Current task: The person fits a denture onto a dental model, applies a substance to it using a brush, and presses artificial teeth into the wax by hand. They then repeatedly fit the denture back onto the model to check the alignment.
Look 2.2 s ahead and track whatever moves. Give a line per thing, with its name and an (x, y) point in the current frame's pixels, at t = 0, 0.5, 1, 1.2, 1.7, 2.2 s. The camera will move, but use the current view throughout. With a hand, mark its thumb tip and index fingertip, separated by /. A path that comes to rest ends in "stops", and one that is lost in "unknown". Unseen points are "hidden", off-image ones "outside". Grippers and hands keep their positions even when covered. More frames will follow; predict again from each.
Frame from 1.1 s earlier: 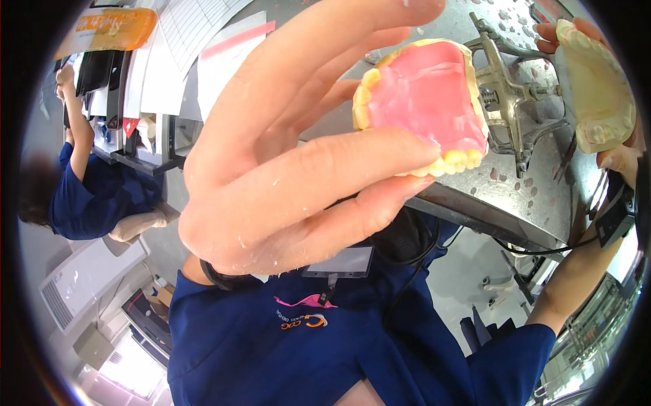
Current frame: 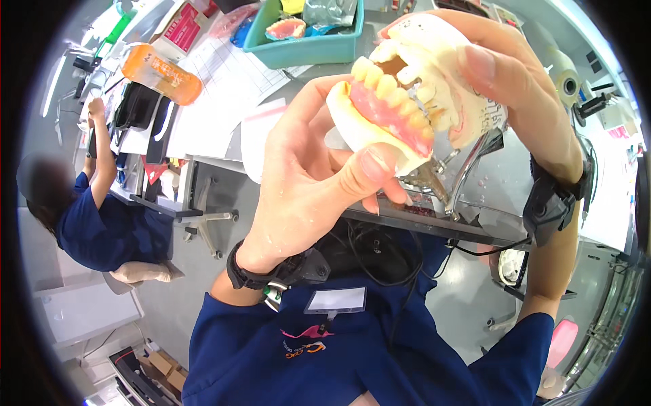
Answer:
pink wax denture on yellow cast: (381, 117) (401, 70) (490, 50) (466, 95) (464, 104) (442, 41)
cream plaster dental model: (448, 76) (491, 123) (474, 177) (441, 173) (446, 159) (417, 139)
left hand: (402, 148)/(361, 80) (457, 200)/(350, 3) (461, 183)/outside (422, 167)/(460, 58) (437, 172)/(487, 106) (436, 98)/(442, 26)
right hand: (464, 59)/(398, 33) (498, 147)/(495, 42) (541, 278)/(623, 189) outside outside (496, 201)/(488, 204)

